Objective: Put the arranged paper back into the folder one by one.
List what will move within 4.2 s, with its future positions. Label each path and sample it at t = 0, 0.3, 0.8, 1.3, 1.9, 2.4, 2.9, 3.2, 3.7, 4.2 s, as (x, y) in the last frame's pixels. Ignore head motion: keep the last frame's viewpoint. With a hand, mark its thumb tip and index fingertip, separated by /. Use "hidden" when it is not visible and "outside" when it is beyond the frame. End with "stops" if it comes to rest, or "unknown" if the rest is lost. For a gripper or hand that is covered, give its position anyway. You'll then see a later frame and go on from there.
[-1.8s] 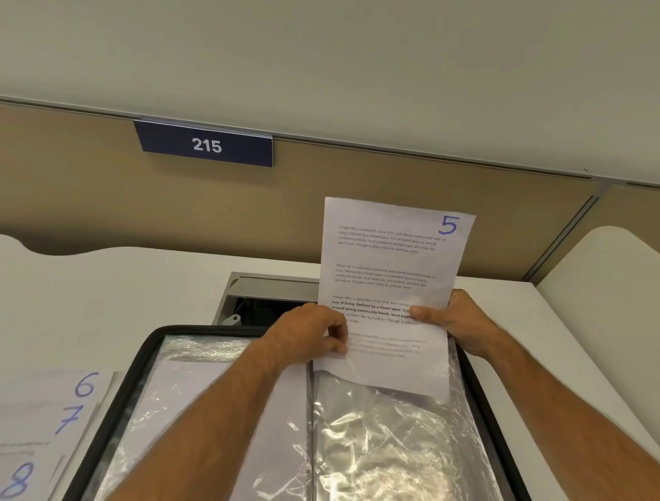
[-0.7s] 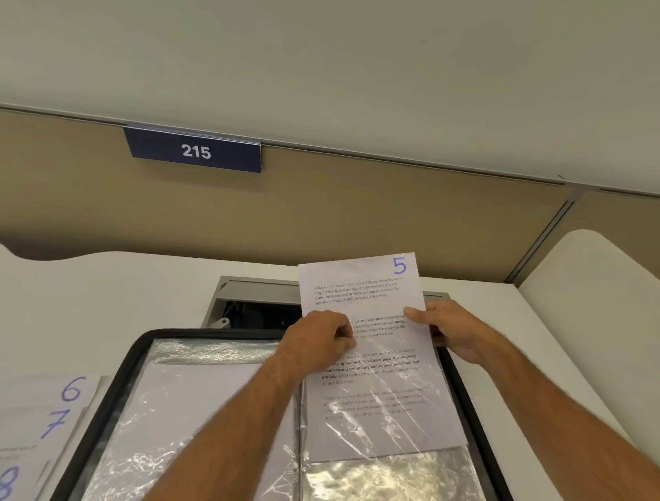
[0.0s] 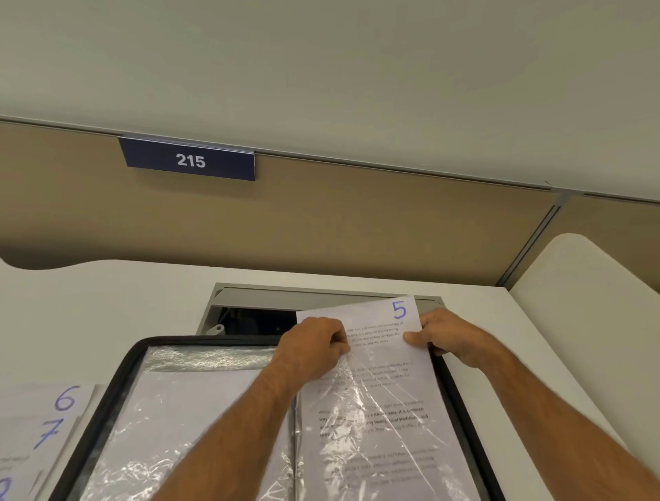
printed sheet numbered 5: (375, 398) (374, 412) (381, 439) (377, 453) (377, 477) (383, 477) (384, 481) (379, 483) (382, 500) outside
clear plastic folder sleeve: (379, 429) (381, 427) (383, 432) (379, 451) (379, 451) (386, 460) (387, 462) (383, 462) (384, 475) outside
left hand: (349, 343)/(345, 342) (349, 344)/(345, 343) (349, 344)/(347, 345) (307, 394)/(289, 365) (282, 474)/(261, 396) (282, 471)/(262, 406) (282, 472)/(263, 413) (273, 473)/(253, 392) (330, 488)/(298, 414) (212, 457)/(250, 438)
right hand: (403, 338)/(401, 341) (395, 321)/(398, 329) (400, 353)/(396, 359) (363, 386)/(364, 363) (370, 386)/(369, 374) (382, 378)/(394, 355) (421, 442)/(428, 424) outside/(430, 478) (396, 464)/(389, 445) (185, 480)/(194, 437)

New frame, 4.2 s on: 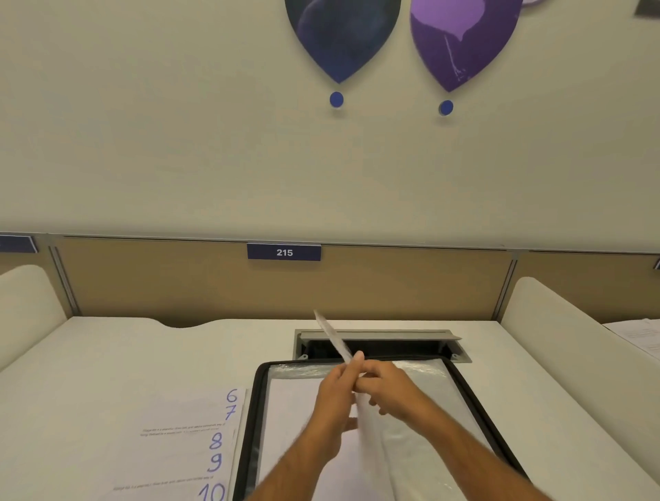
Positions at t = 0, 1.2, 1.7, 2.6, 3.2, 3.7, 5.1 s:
printed sheet numbered 5: (365, 424) (317, 438) (320, 429) stops
printed sheet numbered 6: (180, 432) (180, 432) (180, 432) (180, 432) (180, 432) (180, 432) (247, 310)
clear plastic folder sleeve: (364, 418) (317, 433) (322, 430) stops
left hand: (364, 354)/(368, 361) (279, 433)/(276, 414) (309, 457)/(284, 443) (306, 464)/(283, 452) (232, 445)/(214, 427) (228, 450)/(205, 417) (222, 445)/(201, 420)
right hand: (348, 376)/(342, 369) (315, 482)/(337, 451) (391, 443)/(418, 415) (402, 458)/(434, 437) (282, 397)/(289, 385) (228, 394)/(237, 378) (282, 271)/(280, 274)

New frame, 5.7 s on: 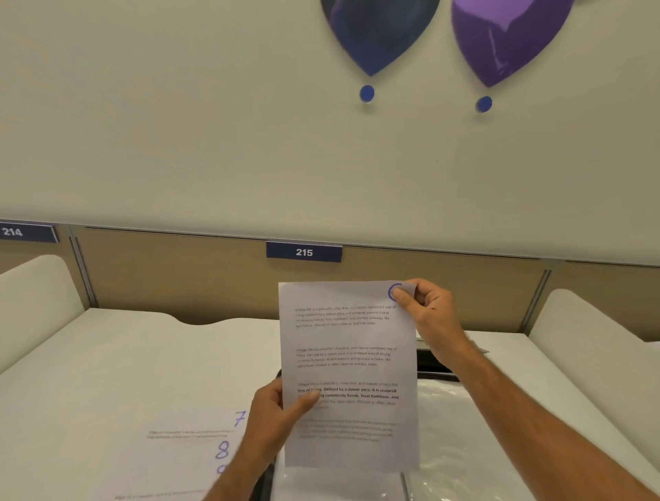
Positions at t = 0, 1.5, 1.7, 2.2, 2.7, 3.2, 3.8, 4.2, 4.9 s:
printed sheet numbered 6: (349, 372) (499, 325) (494, 325) (480, 299) (466, 300) (447, 319) (443, 338) (449, 329) (447, 334)
clear plastic folder sleeve: (459, 449) (459, 449) (459, 449) (449, 435) (449, 437) (449, 435) (447, 427) stops
left hand: (324, 395)/(315, 384) (413, 381)/(407, 366) (407, 403)/(411, 394) (410, 394)/(410, 391) (409, 404)/(413, 393) (409, 395)/(412, 389) (414, 377)/(411, 375) (403, 379)/(401, 376) (401, 374)/(401, 373)
right hand: (396, 293)/(393, 294) (509, 339)/(509, 330) (501, 338)/(502, 333) (482, 326)/(488, 316) (469, 327)/(474, 318) (460, 336)/(465, 324) (461, 339)/(462, 329) (467, 341)/(458, 332) (464, 347)/(455, 339)

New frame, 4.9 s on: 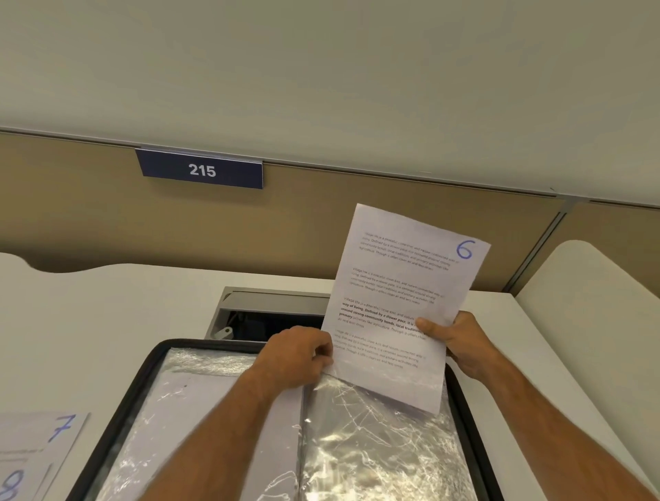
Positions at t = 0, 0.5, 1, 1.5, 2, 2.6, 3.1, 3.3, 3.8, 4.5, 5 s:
printed sheet numbered 6: (399, 307) (382, 318) (379, 367) (382, 403) (380, 429) (386, 449) (387, 470) (390, 477) (396, 481) (391, 487) outside
clear plastic folder sleeve: (382, 438) (384, 437) (384, 434) (385, 434) (383, 434) (390, 462) (390, 462) (390, 462) (390, 462) (391, 478) (396, 493)
left hand: (330, 355)/(331, 352) (335, 361)/(333, 358) (340, 357)/(338, 356) (341, 356)/(338, 356) (343, 354)/(339, 356) (327, 384)/(315, 354) (296, 474)/(266, 439) (295, 483)/(268, 439) (293, 479)/(267, 433) (290, 480)/(267, 436) (282, 481)/(264, 396)
right hand: (421, 329)/(414, 307) (406, 328)/(401, 313) (404, 344)/(399, 339) (408, 352)/(405, 352) (406, 348)/(408, 348) (376, 368)/(391, 368) (384, 389)/(383, 379) (377, 391)/(376, 380) (385, 383)/(383, 381) (417, 406)/(432, 379) outside/(443, 488)

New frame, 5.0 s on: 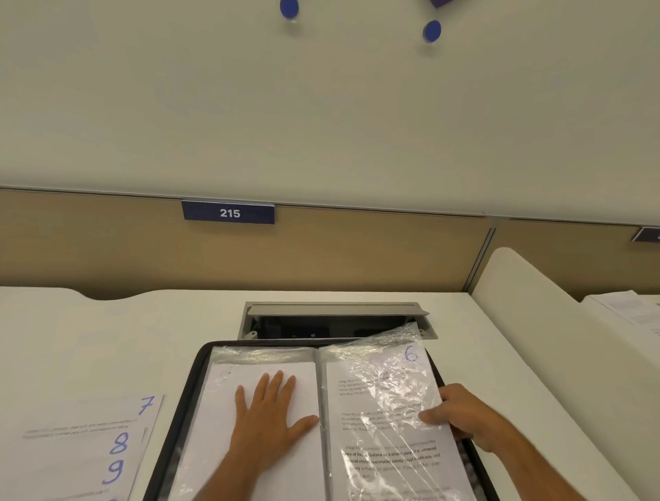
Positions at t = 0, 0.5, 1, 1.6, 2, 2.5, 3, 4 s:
printed sheet numbered 6: (390, 434) (375, 413) (278, 419) (250, 422) (250, 427) stops
printed sheet numbered 7: (72, 440) (72, 440) (72, 440) (72, 440) (72, 440) (72, 440) (72, 440) (86, 460)
clear plastic folder sleeve: (390, 424) (375, 409) (277, 414) (250, 416) stops
left hand: (314, 413)/(291, 372) (367, 349)/(348, 344) (290, 359)/(286, 358) (195, 433)/(192, 437) (205, 423)/(190, 405) (168, 425)/(158, 425) (137, 464)/(116, 430) (135, 459)/(112, 419)
right hand: (420, 422)/(421, 416) (363, 352)/(366, 354) (314, 347)/(295, 363) (247, 453)/(283, 410) (252, 456)/(284, 398) (252, 445)/(273, 425) (146, 418)/(167, 385) (126, 407)/(135, 407)

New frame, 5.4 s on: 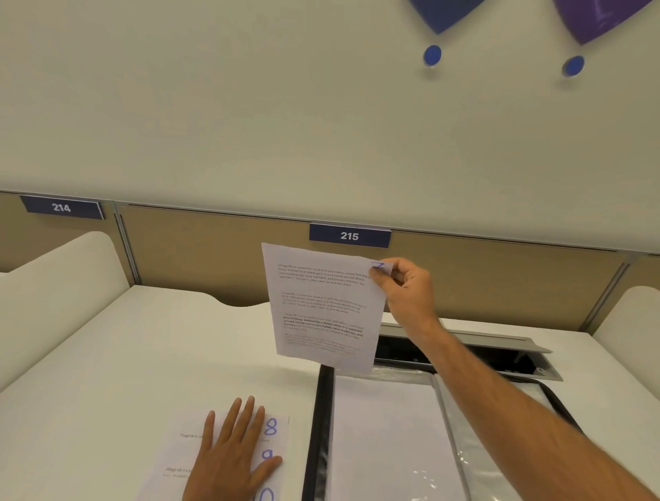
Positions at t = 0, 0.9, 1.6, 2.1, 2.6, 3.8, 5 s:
printed sheet numbered 7: (326, 308) (489, 407) (546, 357) (572, 322) (576, 302) (521, 324) (505, 380)
clear plastic folder sleeve: (490, 455) (490, 455) (490, 455) (490, 455) (512, 434) stops
left hand: (278, 455)/(258, 412) (426, 402)/(419, 393) (454, 362)/(459, 370) (470, 378)/(461, 359) (465, 402)/(467, 392) (471, 389)/(468, 382) (478, 370)/(474, 372)
right hand: (373, 269)/(372, 271) (507, 340)/(500, 334) (553, 372)/(546, 355) (572, 344)/(571, 332) (567, 331)/(572, 321) (526, 340)/(521, 332) (518, 372)/(509, 367)

